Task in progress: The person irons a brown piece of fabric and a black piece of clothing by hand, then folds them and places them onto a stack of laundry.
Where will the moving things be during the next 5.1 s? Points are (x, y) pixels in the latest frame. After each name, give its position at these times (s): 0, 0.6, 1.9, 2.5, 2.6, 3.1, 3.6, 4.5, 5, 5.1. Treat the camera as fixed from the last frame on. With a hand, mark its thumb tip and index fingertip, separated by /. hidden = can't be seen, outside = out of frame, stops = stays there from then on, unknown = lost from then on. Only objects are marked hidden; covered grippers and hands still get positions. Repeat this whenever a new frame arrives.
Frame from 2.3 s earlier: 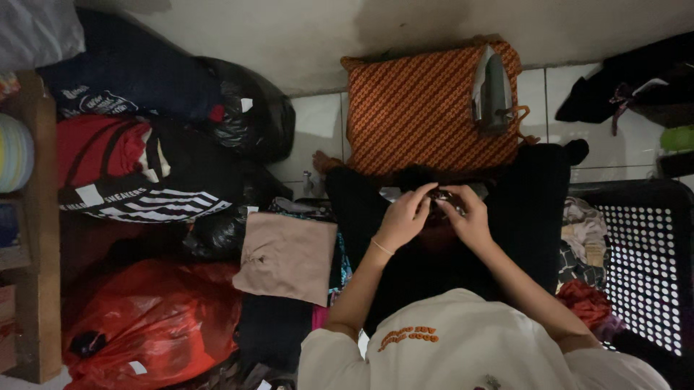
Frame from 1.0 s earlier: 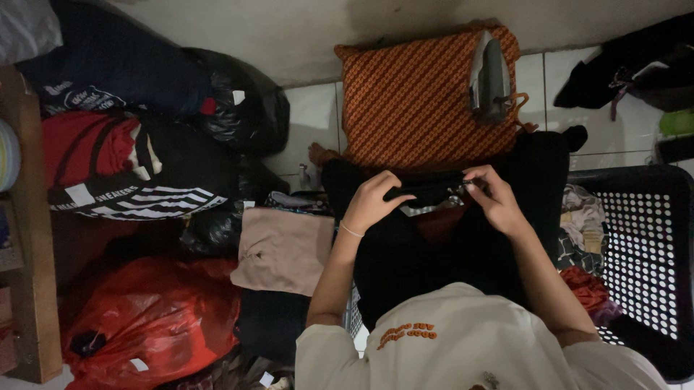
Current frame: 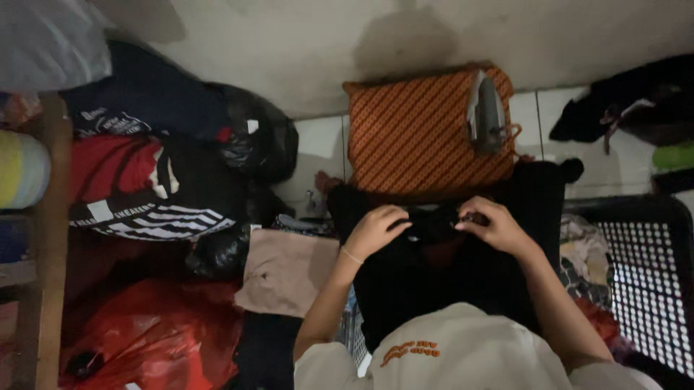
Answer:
black garment with white print: (433, 224) (428, 211) (420, 163) (443, 89) (431, 39) (432, 204) (413, 41) (417, 149) stops
clothes iron: (486, 113) (486, 113) (486, 113) (486, 113) (486, 113) (486, 113) (486, 113) (485, 90) (472, 101) (459, 95)
left hand: (409, 225)/(405, 216) (404, 213)/(396, 206) (414, 219)/(416, 206) (410, 116)/(406, 108) (424, 112)/(416, 108) (420, 209)/(420, 189) (400, 110)/(408, 89) (400, 152)/(380, 139) (397, 171)/(390, 172) (398, 169)/(395, 174)
right hand: (459, 225)/(464, 215) (454, 207)/(461, 200) (441, 215)/(436, 204) (491, 99)/(482, 82) (482, 104)/(476, 89) (458, 204)/(451, 199) (467, 102)/(453, 82) (462, 115)/(465, 101) (478, 104)/(498, 91) (465, 108)/(487, 98)

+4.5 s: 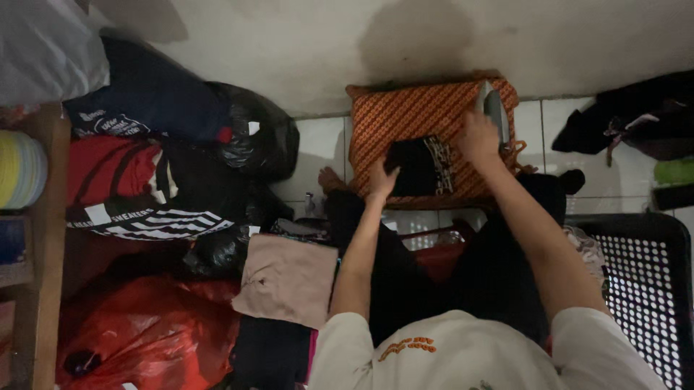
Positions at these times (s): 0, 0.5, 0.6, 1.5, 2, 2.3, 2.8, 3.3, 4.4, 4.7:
black garment with white print: (420, 167) (418, 164) (418, 164) (418, 164) (418, 164) (418, 164) (418, 164) (411, 160) (270, 333) outside
clothes iron: (492, 115) (479, 124) (465, 119) (414, 173) (444, 167) (444, 195) (484, 140) (413, 217) stops
left hand: (402, 168)/(382, 153) (398, 187)/(391, 186) (399, 184)/(396, 189) (387, 176)/(390, 180) (400, 178)/(398, 188) (398, 178)/(386, 179) (399, 178)/(392, 186) (394, 177)/(382, 175) (270, 312)/(265, 319) outside
right hand: (466, 134)/(469, 119) (483, 123)/(504, 110) (470, 126)/(492, 117) (407, 177)/(420, 167) (441, 161)/(461, 164) (432, 199)/(446, 191) (470, 136)/(501, 131) (434, 197)/(424, 170) (322, 283)/(315, 275) (255, 340)/(246, 334)

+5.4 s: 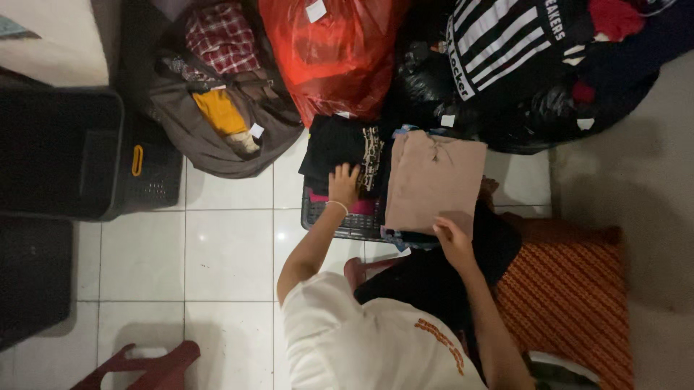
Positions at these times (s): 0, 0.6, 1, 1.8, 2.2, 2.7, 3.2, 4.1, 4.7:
black garment with white print: (342, 155) (347, 143) (501, 375) stops
red-orange garment: outside outside outside outside outside outside outside outside (569, 347)
left hand: (356, 187)/(357, 164) (386, 174)/(383, 147) (552, 245)/(570, 241) outside outside outside outside outside outside
right hand: (436, 228)/(437, 219) (522, 281)/(521, 274) (551, 370)/(555, 365) outside outside outside outside outside outside

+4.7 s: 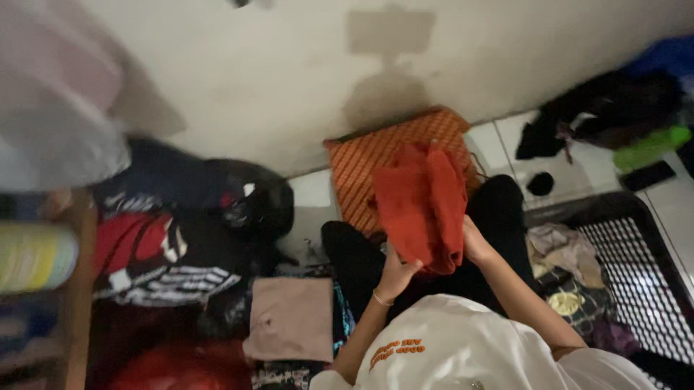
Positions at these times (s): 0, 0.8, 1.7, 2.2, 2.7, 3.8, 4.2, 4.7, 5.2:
red-orange garment: (421, 206) (401, 209) (337, 184) (394, 190) (398, 214) (419, 207) (414, 213) (414, 208) (389, 205)
left hand: (421, 258)/(407, 227) (350, 219)/(341, 205) (306, 198)/(326, 169) (387, 203)/(366, 166) (353, 202)/(361, 183) (393, 218)/(383, 197) (375, 210)/(370, 195) (394, 215)/(383, 196) (309, 203)/(317, 191)
right hand: (450, 214)/(437, 206) (439, 195)/(431, 201) (396, 229)/(396, 202) (408, 184)/(396, 174) (398, 206)/(394, 183) (439, 188)/(429, 180) (431, 206)/(420, 195) (419, 215)/(406, 188) (427, 190)/(424, 186)

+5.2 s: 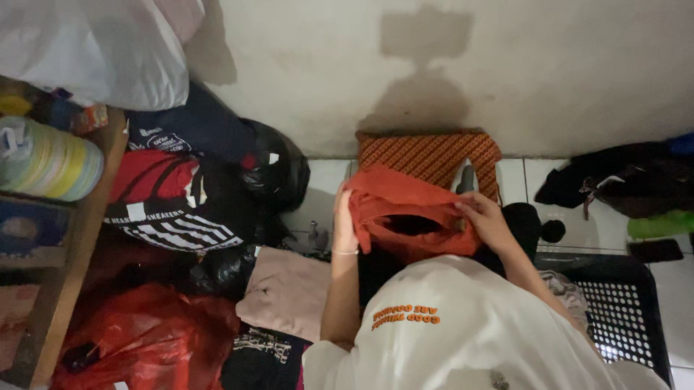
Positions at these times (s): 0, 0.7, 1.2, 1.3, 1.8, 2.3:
red-orange garment: (410, 214) (413, 202) (445, 214) (447, 212) (429, 191) (410, 179)
left hand: (347, 189)/(356, 180) (347, 166)/(340, 148) (423, 204)/(420, 171) (425, 203)/(431, 167) (405, 155)/(413, 144) (393, 148)/(394, 129)
right hand: (458, 206)/(454, 203) (454, 213)/(447, 212) (463, 196)/(451, 193) (466, 196)/(452, 191) (473, 189)/(472, 181) (437, 195)/(437, 192)

